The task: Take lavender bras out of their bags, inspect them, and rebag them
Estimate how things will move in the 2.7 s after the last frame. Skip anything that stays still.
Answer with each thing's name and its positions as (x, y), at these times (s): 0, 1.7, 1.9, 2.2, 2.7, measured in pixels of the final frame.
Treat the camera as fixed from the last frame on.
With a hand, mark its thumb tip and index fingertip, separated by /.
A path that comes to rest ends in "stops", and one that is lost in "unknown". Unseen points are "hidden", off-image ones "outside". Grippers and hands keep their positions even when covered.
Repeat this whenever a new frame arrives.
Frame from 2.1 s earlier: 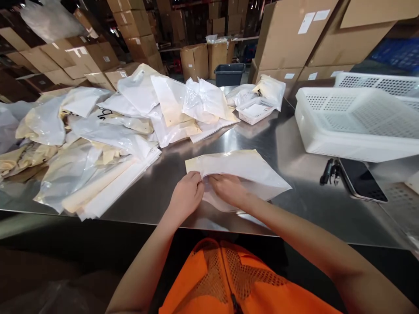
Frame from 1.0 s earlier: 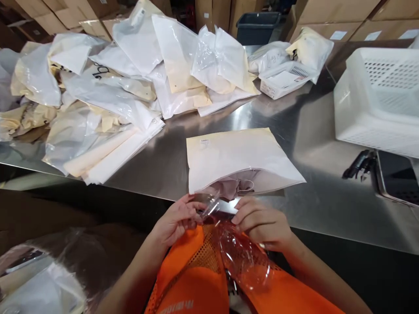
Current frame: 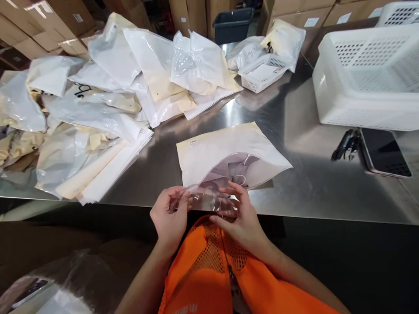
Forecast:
right hand: (213, 216)/(227, 184) (252, 183)/(254, 180) (229, 195)/(230, 197) (218, 195)/(214, 187) (210, 175)/(212, 176)

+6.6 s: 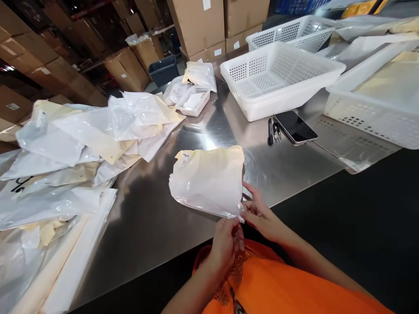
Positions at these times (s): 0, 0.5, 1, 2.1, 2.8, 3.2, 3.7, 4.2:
white and cream zip bag with barcode label: (209, 181) (232, 189) (231, 190) (223, 188) (207, 189) (205, 189) (204, 189) (198, 191)
left hand: (234, 213)/(234, 226) (159, 227)/(158, 223) (188, 202)/(185, 212) (169, 175)/(172, 183) (152, 177)/(148, 171) (222, 227)/(217, 225) (211, 195)/(215, 201) (200, 191)/(200, 205)
right hand: (240, 210)/(242, 182) (273, 194)/(267, 176) unknown

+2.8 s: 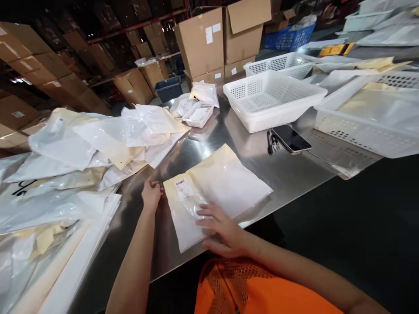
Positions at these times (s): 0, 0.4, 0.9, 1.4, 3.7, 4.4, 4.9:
left hand: (160, 181)/(155, 176) (231, 230)/(226, 228) (222, 195)/(225, 202) (212, 191)/(212, 204) unknown
right hand: (210, 239)/(201, 222) (264, 196)/(265, 181) (239, 216)/(227, 201) (223, 187)/(214, 185) unknown

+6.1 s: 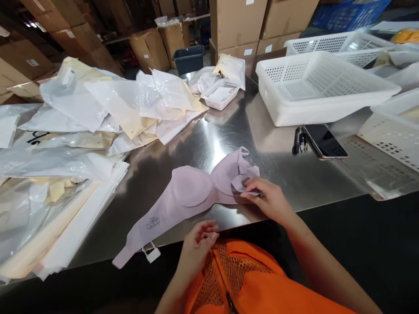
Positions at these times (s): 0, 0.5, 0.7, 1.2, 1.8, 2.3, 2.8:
lavender bra: (208, 188) (212, 186) (210, 186) (211, 187) (213, 189) (222, 186) (200, 191)
left hand: (215, 230)/(213, 224) (168, 223)/(167, 211) (164, 224)/(164, 212) unknown
right hand: (244, 192)/(247, 192) (326, 182)/(340, 185) (265, 203)/(256, 198) unknown

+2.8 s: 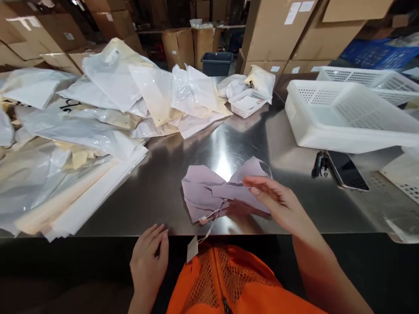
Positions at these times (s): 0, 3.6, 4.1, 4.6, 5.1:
lavender bra: (226, 190) (312, 209) (287, 220) (262, 231) (256, 230)
white and cream zip bag with beauty logo: hidden (244, 185) (234, 190) (226, 172) (245, 180)
left hand: (165, 234)/(168, 231) (222, 211)/(238, 202) (203, 221)/(239, 226) (213, 207)/(232, 182) (214, 222)/(247, 208)
right hand: (252, 187)/(243, 178) (320, 196)/(302, 200) unknown

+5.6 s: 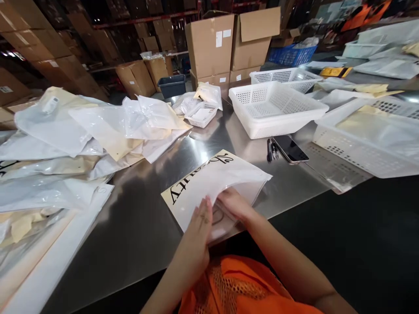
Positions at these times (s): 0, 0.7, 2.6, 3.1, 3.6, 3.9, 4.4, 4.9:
lavender bra: (225, 223) (219, 212) hidden hidden hidden hidden hidden hidden
white and cream zip bag with beauty logo: (215, 188) (209, 190) (206, 210) (187, 191) (244, 208) (245, 203) outside hidden
left hand: (199, 237)/(211, 202) (178, 237)/(182, 236) (140, 254)/(142, 278) unknown

